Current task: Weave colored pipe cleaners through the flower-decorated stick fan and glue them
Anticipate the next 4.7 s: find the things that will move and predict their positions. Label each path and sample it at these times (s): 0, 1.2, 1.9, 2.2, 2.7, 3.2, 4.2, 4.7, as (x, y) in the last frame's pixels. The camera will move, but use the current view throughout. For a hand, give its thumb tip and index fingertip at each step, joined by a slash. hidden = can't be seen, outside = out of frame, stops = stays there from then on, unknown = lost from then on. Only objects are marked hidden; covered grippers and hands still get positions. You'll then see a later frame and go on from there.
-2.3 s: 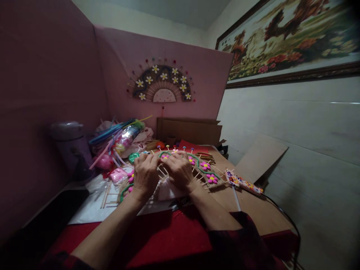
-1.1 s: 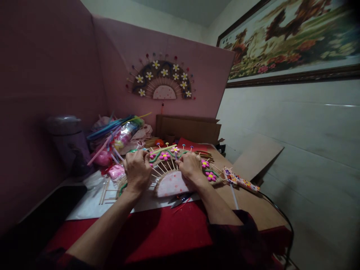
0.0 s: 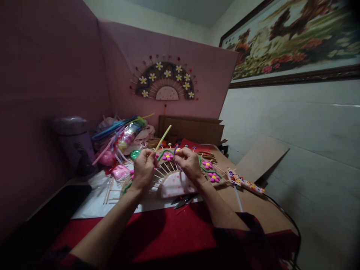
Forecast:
short yellow pipe cleaner: (163, 140) (179, 153) (179, 155) (180, 158) (180, 162) (142, 137) hidden hidden
short purple pipe cleaner: (175, 153) (178, 157) (179, 152) (182, 151) (180, 159) (143, 137) hidden hidden
left hand: (157, 152)/(156, 156) (176, 166)/(179, 168) (180, 170)/(179, 173) (177, 166)/(175, 175) (178, 171)/(175, 175) (140, 145)/(140, 147) (130, 156)/(131, 156) (131, 142)/(128, 143)
right hand: (175, 156)/(176, 159) (177, 151)/(178, 154) (178, 150)/(179, 152) (182, 148)/(184, 151) (189, 145)/(189, 148) (187, 148)/(185, 149) (181, 152)/(178, 151) (180, 152)/(177, 151)

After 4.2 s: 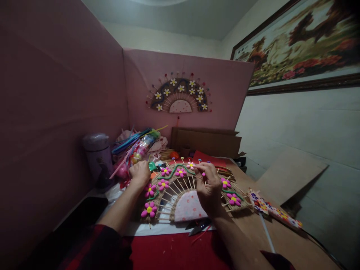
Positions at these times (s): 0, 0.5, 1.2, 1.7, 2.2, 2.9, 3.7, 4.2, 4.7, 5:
long pink pipe cleaner: (122, 162) (122, 162) (128, 153) (129, 155) (173, 141) (235, 155) (216, 155) (261, 194) (226, 167) (217, 165)
left hand: (144, 169)/(145, 168) (146, 156)/(144, 156) (134, 158)/(130, 156) (128, 151)/(127, 148) (175, 162)/(168, 160) (190, 181)/(192, 186) (186, 179)/(185, 187) (184, 177)/(184, 181) stops
right hand: (197, 170)/(193, 169) (196, 171)/(193, 170) (204, 169)/(201, 167) (202, 169)/(199, 168) (192, 170)/(187, 172) (211, 160)/(203, 163) (186, 173)/(185, 176) (185, 174)/(185, 179) (185, 176)/(187, 181) (183, 177)/(186, 182)

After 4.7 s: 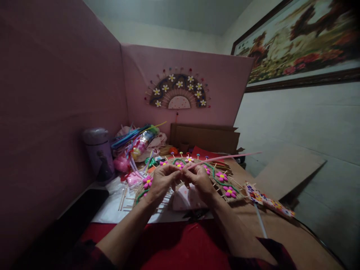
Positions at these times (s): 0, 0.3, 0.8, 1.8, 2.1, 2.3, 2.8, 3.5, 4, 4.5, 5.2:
long pink pipe cleaner: (220, 157) (211, 156) (215, 155) (222, 142) (218, 152) (226, 157) (225, 164) (220, 166) (248, 187) (234, 182) (245, 183)
left hand: (182, 170)/(181, 173) (181, 169)/(179, 173) (180, 169)/(178, 175) (179, 172)/(181, 173) (176, 171)/(178, 175) (174, 176)/(177, 177) (179, 169)/(177, 171) (177, 169)/(177, 170) (175, 176)/(178, 178) (177, 170)/(177, 173) (179, 170)/(179, 171)

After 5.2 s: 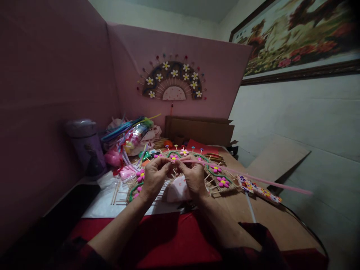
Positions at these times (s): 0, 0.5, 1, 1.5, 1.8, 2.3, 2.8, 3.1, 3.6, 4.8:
long pink pipe cleaner: (239, 174) (218, 154) (208, 157) (216, 155) (223, 149) (211, 156) (213, 156) (205, 160) (207, 159) (211, 155)
left hand: (173, 163)/(173, 164) (170, 166)/(172, 168) (168, 168)/(171, 170) (174, 164)/(172, 167) (171, 167)/(172, 169) (170, 167)/(172, 170) (167, 168)/(171, 170) (171, 164)/(172, 167) (172, 164)/(171, 166) (169, 168)/(172, 169)
right hand: (176, 159)/(180, 163) (172, 162)/(173, 167) (171, 162)/(173, 172) (174, 161)/(174, 168) (173, 162)/(174, 169) stops

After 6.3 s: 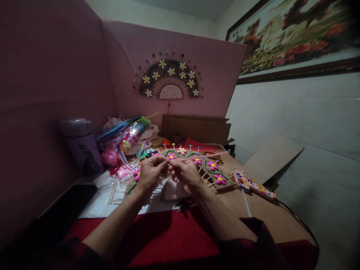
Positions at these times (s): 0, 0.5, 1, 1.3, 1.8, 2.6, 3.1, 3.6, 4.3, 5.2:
long pink pipe cleaner: (202, 156) (207, 155) (207, 156) (204, 153) (175, 159) (173, 159) (172, 159) (172, 160) (171, 164) (170, 161)

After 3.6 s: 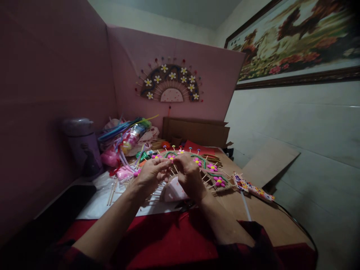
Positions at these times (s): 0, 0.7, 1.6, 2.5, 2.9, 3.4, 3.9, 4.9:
long pink pipe cleaner: (173, 161) (172, 165) (171, 162) (171, 163) (170, 164) (171, 165) (171, 166) (171, 170)
left hand: (172, 162)/(171, 164) (174, 167)/(171, 170) (172, 162)/(171, 161) (173, 163)/(170, 163) (171, 164)/(170, 167) (171, 166)/(172, 167) (174, 168)/(174, 173) (166, 173)/(169, 176)
right hand: (176, 162)/(173, 166) (177, 162)/(172, 165) (174, 168)/(170, 167) (173, 166)/(171, 166) (173, 166)/(172, 169) (174, 166)/(174, 169) (173, 168)/(174, 170) (174, 172)/(174, 176)

